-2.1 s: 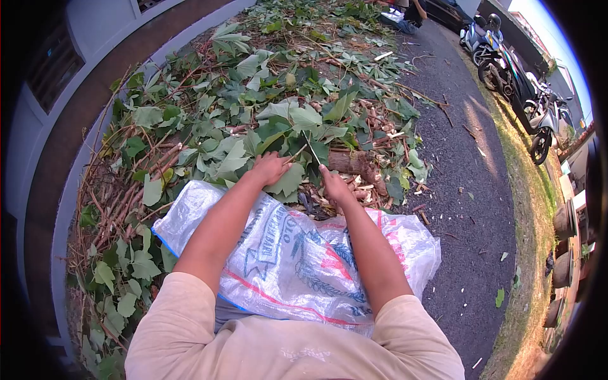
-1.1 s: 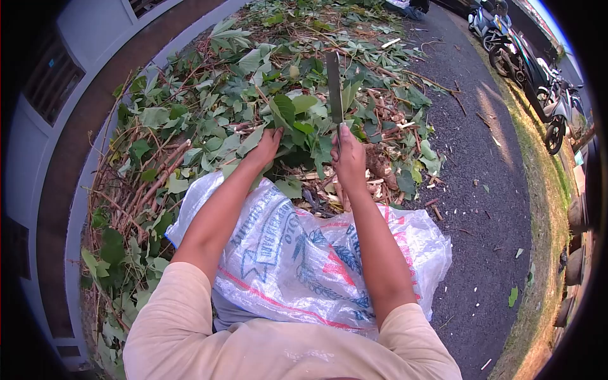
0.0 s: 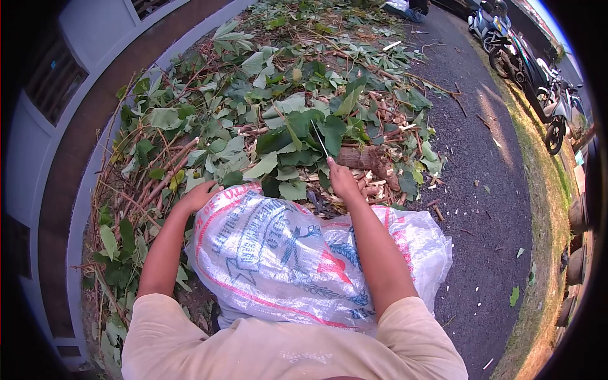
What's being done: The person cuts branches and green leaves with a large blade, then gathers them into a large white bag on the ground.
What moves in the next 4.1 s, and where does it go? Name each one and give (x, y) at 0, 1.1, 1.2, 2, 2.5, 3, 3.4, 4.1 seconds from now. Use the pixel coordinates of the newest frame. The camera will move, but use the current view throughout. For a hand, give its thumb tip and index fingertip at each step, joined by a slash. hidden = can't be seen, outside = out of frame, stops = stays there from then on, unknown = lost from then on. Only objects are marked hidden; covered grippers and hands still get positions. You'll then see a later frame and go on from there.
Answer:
steel cleaver: (321, 141) (327, 124) (327, 115) (303, 134) (322, 140) (305, 145) (321, 108) (313, 144)
short leafy branch: (280, 155) (266, 150) (266, 153) (260, 154) (258, 159) (267, 156) stops
left hand: (221, 191)/(213, 183) (234, 172)/(230, 167) (235, 173)/(231, 172) (221, 173)/(216, 173) (223, 177)/(216, 178) (225, 185)/(219, 184) (228, 185)/(225, 183) (237, 173)/(230, 177)
right hand: (330, 158)/(331, 175) (337, 146)/(336, 166) (338, 142)/(333, 162) (310, 152)/(318, 164) (337, 150)/(330, 170) (314, 161)/(308, 181) (326, 149)/(322, 160) (319, 165)/(322, 176)

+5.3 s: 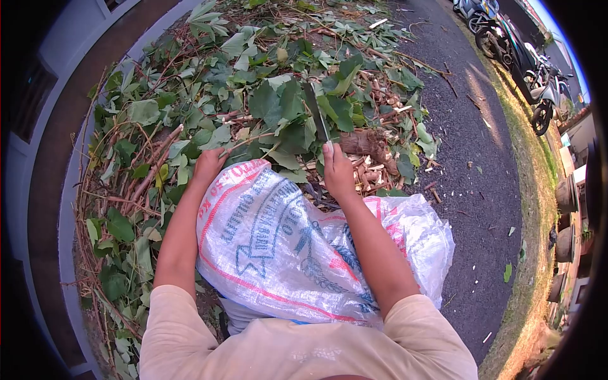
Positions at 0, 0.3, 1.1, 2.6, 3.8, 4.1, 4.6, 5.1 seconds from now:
steel cleaver: (316, 116) (315, 106) (319, 131) (344, 64) (379, 75) (356, 69) (313, 130) (336, 83)
short leafy branch: (268, 134) (264, 139) (271, 133) (282, 129) (272, 132) (271, 142) (276, 146) (279, 135)
left hand: (230, 151)/(223, 154) (231, 158)/(225, 160) (237, 150)/(232, 151) (257, 146)/(250, 150) (235, 153)/(230, 155) (239, 168)/(236, 168) (243, 161)/(238, 162) (254, 142)/(247, 147)
right hand: (327, 148)/(328, 154) (329, 135)/(328, 149) (322, 153)/(331, 164) (339, 124)/(330, 131) (377, 126)/(360, 128) (358, 123)/(343, 123) (323, 148)/(325, 162) (344, 122)/(331, 132)

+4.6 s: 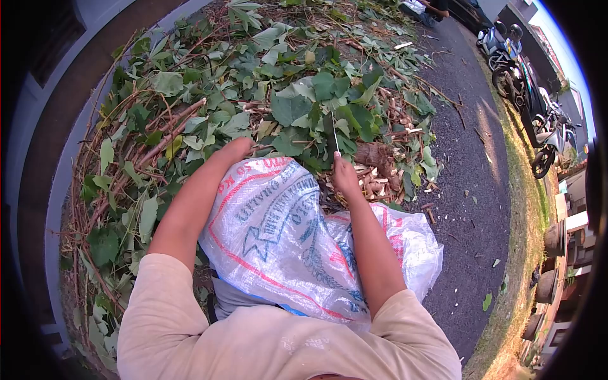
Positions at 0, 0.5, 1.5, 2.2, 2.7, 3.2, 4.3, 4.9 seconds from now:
steel cleaver: (332, 134) (367, 95) (357, 96) (348, 115) (336, 133) (342, 138) (336, 135) (346, 149)
short leafy branch: (290, 142) (296, 133) (301, 127) (286, 115) stops
long reddish vine branch: hidden hidden hidden hidden (121, 303) (121, 303) (70, 275) (87, 281)
left hand: (258, 150)/(252, 150) (274, 134)/(265, 137) (287, 127)/(281, 132) (269, 131)/(260, 122) (171, 262)/(159, 250) (132, 280)/(108, 271) (63, 264)/(60, 260) (147, 201)/(143, 191)
right hand: (338, 152)/(337, 165) (368, 130)/(354, 138) (354, 129)/(343, 140) (353, 140)/(343, 151) (343, 152)/(335, 163) (351, 161)/(347, 168) (348, 159)/(343, 167) (346, 169)/(357, 168)

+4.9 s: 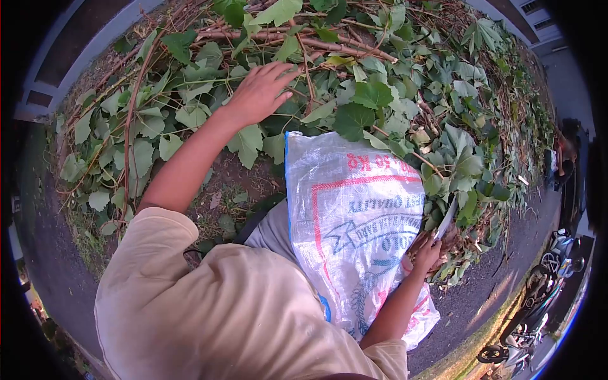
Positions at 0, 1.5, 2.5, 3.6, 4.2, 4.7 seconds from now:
steel cleaver: (446, 220) (308, 31) (416, 83) (509, 114) (456, 232) (480, 241)
curved brown leafy branch: (308, 71) (315, 59) (301, 63) (276, 80) (350, 113) (428, 58)
left hand: (289, 90)/(292, 76) (358, 68)/(338, 43) (293, 59)/(293, 59) (289, 157)/(289, 185) (354, 125)/(353, 112) (397, 63)/(391, 58)
right hand: (433, 233)/(435, 238) (337, 79)/(357, 63) (432, 132)/(439, 134) (529, 142)/(537, 147) (446, 259)/(443, 255) (465, 265)/(459, 260)

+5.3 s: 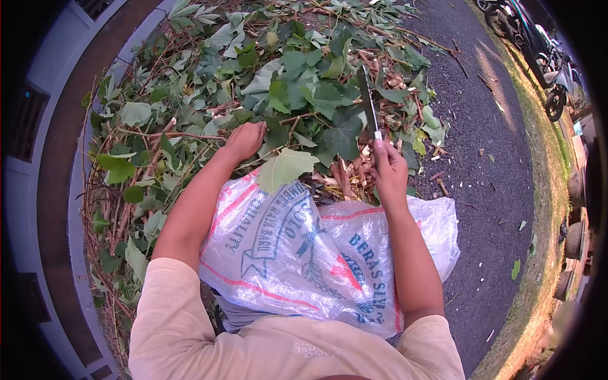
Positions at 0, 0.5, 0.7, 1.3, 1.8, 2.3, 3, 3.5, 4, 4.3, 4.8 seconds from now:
steel cleaver: (369, 104) (353, 96) (350, 95) (357, 78) (351, 130) (339, 125) (350, 97) (388, 78) (384, 76) (339, 119) (340, 113)
curved brown leafy branch: (242, 139) (236, 143) (237, 145) (243, 144) (247, 147) (246, 148) (244, 143) (245, 149) (244, 149) (247, 150) (255, 152)
left hand: (265, 123)/(260, 128) (244, 134)/(241, 138) (249, 141)/(245, 145) (257, 139)/(255, 141) (258, 140)/(259, 134) (258, 142)/(257, 136) (259, 137)/(255, 136) (259, 144)/(257, 143) (254, 147)/(257, 140) (258, 149)/(262, 143) (268, 151)/(270, 144)
right hand: (378, 143)/(370, 145) (361, 145)/(356, 149) (353, 149)/(353, 145) (363, 141)/(358, 140) (366, 145)/(356, 160) (349, 153)/(356, 158) (354, 152)/(355, 147) (368, 140)/(360, 142) (388, 127)/(371, 135) (348, 141)/(354, 157) (350, 137)/(356, 149)

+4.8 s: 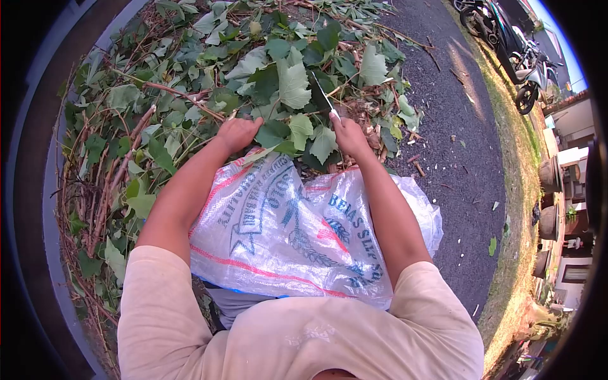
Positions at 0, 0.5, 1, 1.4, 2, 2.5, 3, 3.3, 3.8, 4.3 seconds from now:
steel cleaver: (322, 93) (315, 99) (311, 112) (280, 137) (331, 91) (284, 124) (319, 108) (309, 96) (310, 97) (373, 75)
curved brown leafy branch: (242, 127) (241, 125) (186, 113) (188, 116) (186, 107) (152, 96) (182, 124) (182, 124) hidden hidden
thin green branch with large leaves: hidden hidden hidden hidden hidden hidden hidden hidden (122, 42) outside
left hand: (252, 129)/(254, 124) (250, 122)/(255, 113) (193, 98)/(189, 104) (193, 107)/(188, 107) (187, 96)/(183, 98) (150, 84)/(151, 87) (179, 115)/(174, 108) (179, 194)/(173, 184) (97, 62)/(102, 70) (215, 11)/(211, 18)
right hand: (332, 114)/(336, 128) (329, 119)/(331, 136) (321, 156)/(334, 144) (300, 163)/(309, 155) (339, 115)/(337, 138) (296, 149)/(306, 152) (318, 122)/(320, 139) (314, 121)/(314, 136) (322, 118)/(322, 133) (371, 100)/(357, 111)

